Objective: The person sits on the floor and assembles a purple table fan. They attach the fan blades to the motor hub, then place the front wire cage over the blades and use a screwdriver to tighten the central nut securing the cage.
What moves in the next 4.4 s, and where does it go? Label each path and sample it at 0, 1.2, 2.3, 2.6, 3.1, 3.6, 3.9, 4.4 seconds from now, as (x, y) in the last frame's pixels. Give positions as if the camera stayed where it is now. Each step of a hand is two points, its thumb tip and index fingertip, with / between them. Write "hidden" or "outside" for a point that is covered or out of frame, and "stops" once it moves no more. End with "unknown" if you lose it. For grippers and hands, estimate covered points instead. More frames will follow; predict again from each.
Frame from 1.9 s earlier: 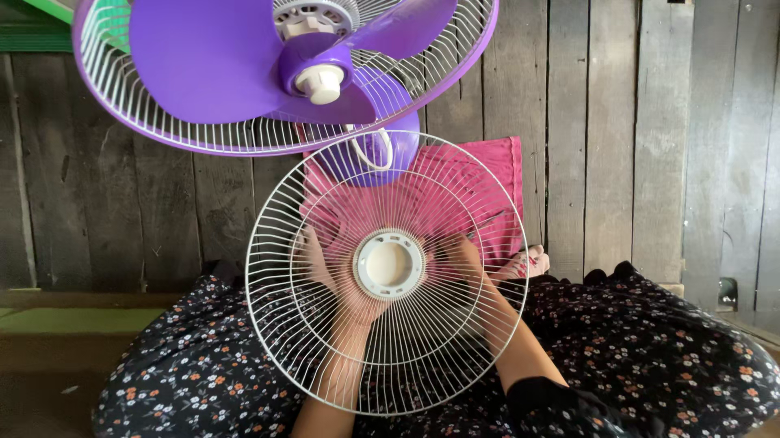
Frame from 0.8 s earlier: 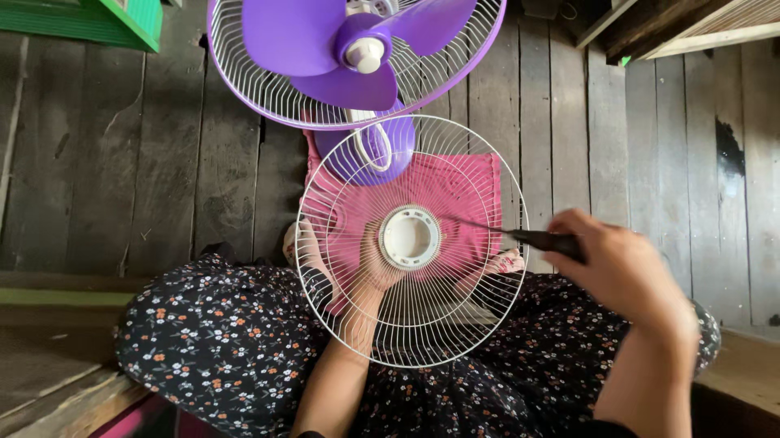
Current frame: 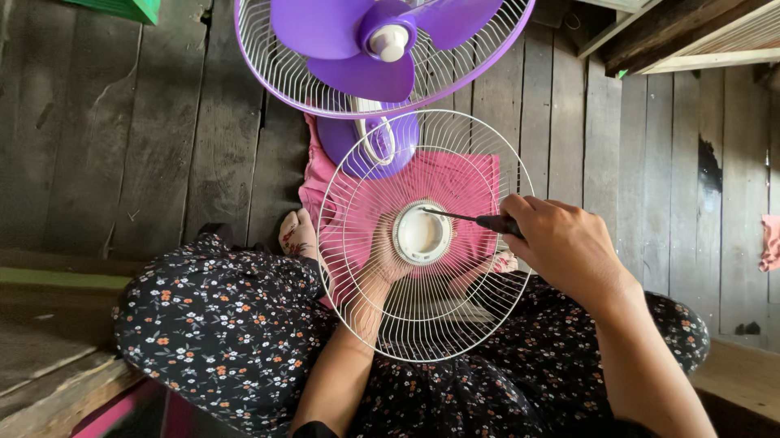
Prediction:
right hand: (505, 236)/(513, 216) (500, 231)/(506, 209) (520, 237)/(497, 210) (510, 234)/(511, 215) (506, 238)/(512, 219) (498, 237)/(511, 219) (523, 238)/(512, 214) (527, 236)/(507, 216)

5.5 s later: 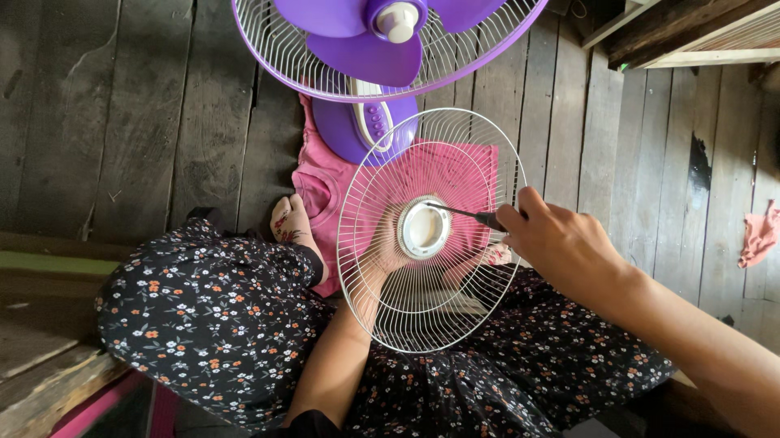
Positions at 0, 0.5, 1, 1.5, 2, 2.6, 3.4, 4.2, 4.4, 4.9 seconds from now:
black-handled screwdriver: (480, 217) (480, 219) (483, 219) (485, 224) (483, 224) (482, 222) (484, 223) (487, 225) (489, 225) (510, 200)
left hand: (406, 196)/(434, 198) (403, 197)/(434, 200) (405, 195)/(432, 196) (414, 201)/(434, 201) (413, 200)/(433, 200) (411, 199)/(434, 200) (412, 200)/(435, 201) (415, 208)/(436, 207) (412, 208)/(435, 207) (396, 196)/(420, 193)
right hand: (510, 239)/(510, 216) (518, 234)/(513, 220) (526, 239)/(512, 219) (513, 239)/(511, 223) (527, 246)/(498, 221) (527, 240)/(505, 218) (521, 245)/(492, 221) (503, 237)/(502, 221) (504, 234)/(505, 221) (538, 216)/(527, 197)

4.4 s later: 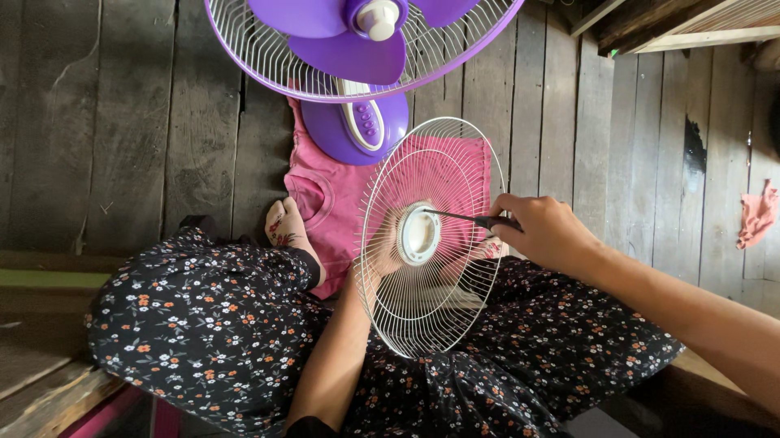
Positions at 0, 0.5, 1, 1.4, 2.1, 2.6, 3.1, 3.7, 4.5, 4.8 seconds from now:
white wire fan cage: (419, 235) (406, 221) (403, 214) (409, 214) (407, 214) (411, 219) (413, 223) (413, 222) (390, 219) (392, 215)
black-handled screwdriver: (479, 220) (500, 195) (531, 204) (528, 195) (520, 189) (521, 186) (521, 182) (519, 178) (478, 210) (478, 209)
left hand: (404, 207)/(427, 205) (387, 196)/(410, 192) (373, 203)/(401, 187) (378, 198)/(421, 197) (381, 201)/(414, 193) (383, 199)/(413, 191) (387, 202)/(412, 199) (388, 199)/(411, 195) (358, 197)/(389, 189) (354, 193)/(392, 186)
right hand: (494, 229)/(495, 216) (528, 209)/(517, 190) (505, 221)/(508, 218) (509, 221)/(519, 214) (513, 212)/(514, 190) (518, 211)/(517, 190) (521, 204)/(518, 183) (518, 203)/(516, 179) (481, 216)/(486, 208) (481, 215)/(485, 209)

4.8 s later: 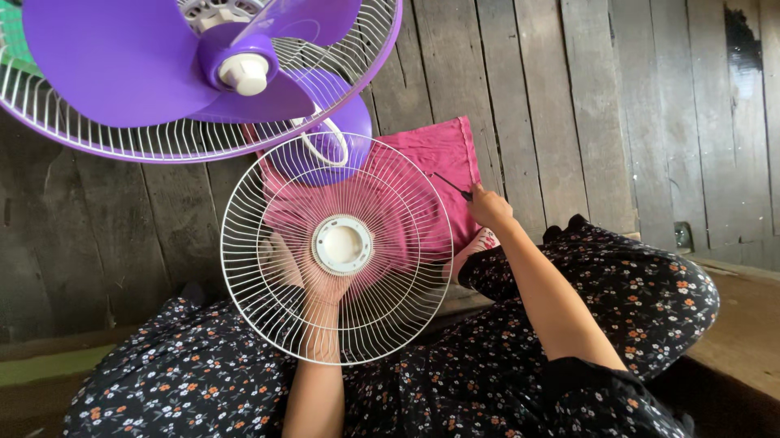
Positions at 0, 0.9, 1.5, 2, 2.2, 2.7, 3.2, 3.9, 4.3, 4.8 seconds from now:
black-handled screwdriver: (466, 195) (465, 198) (466, 198) (476, 183) (484, 171) (415, 247) (406, 250) (405, 250) (405, 251) (414, 254)
left hand: (294, 233)/(334, 215) (311, 234)/(338, 222) stops
right hand: (469, 202)/(475, 192) (472, 204)/(474, 193) (472, 204)/(474, 191) (479, 191)/(487, 182) (493, 187)/(500, 171) (429, 261)/(429, 237) (419, 267)/(421, 241) (419, 268)/(421, 243) (417, 268)/(421, 244) (431, 269)/(433, 247)

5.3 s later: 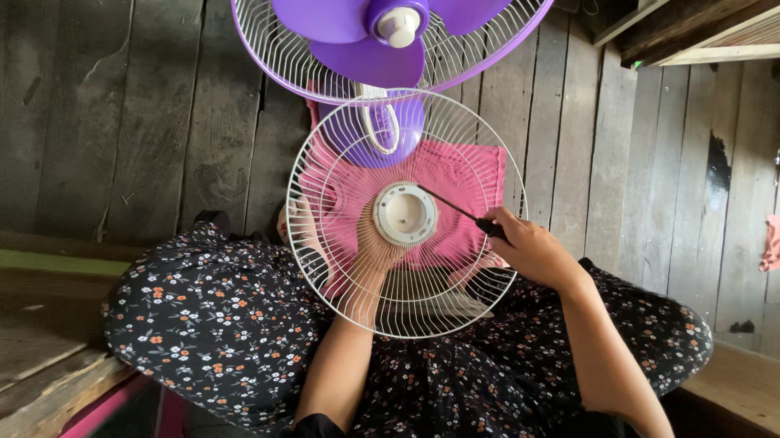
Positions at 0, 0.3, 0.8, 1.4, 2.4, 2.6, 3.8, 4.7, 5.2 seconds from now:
white wire fan cage: (405, 214) (412, 218) stops
black-handled screwdriver: (479, 221) (447, 218) (413, 217) (455, 191) (449, 202) (450, 201) (565, 180) (557, 193) (533, 215)
left hand: (380, 197)/(409, 192) (386, 201)/(415, 197) (384, 209)/(410, 205) (392, 200)/(415, 194) (398, 199)/(421, 198) (398, 199)/(423, 198) (390, 195)/(415, 191) stops
right hand: (489, 240)/(491, 218) (442, 225)/(446, 218) (417, 223)/(418, 215) (446, 205)/(448, 196) (443, 213)/(447, 204) (446, 212)/(447, 204) (536, 190)/(564, 176) (536, 203)/(544, 195) (547, 235)/(548, 208)

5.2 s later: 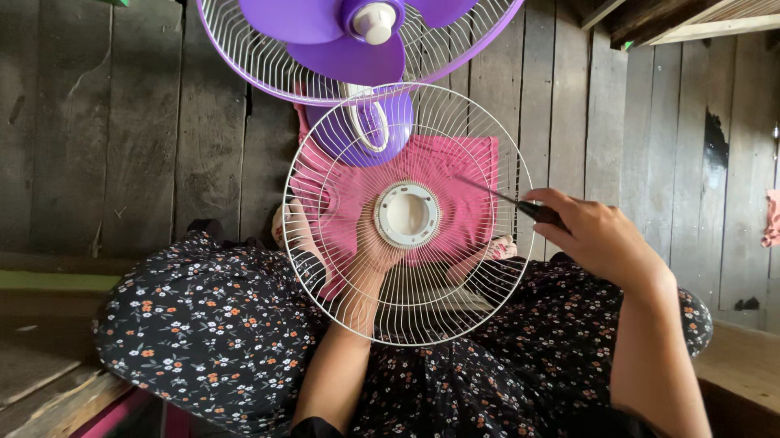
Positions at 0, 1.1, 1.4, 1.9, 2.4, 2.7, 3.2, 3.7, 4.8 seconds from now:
black-handled screwdriver: (522, 204) (483, 204) (483, 204) (483, 209) (483, 211) stops
left hand: (377, 194)/(404, 189) (382, 192)/(409, 185) (382, 192)/(409, 186) (390, 194)/(413, 190) stops
right hand: (536, 225)/(537, 197) (504, 220)/(501, 199) (503, 219)/(502, 196) (513, 224)/(502, 195) (508, 228)/(508, 202) (511, 224)/(512, 206) (505, 233)/(510, 214) (508, 232)/(509, 213) (497, 232)/(517, 227)

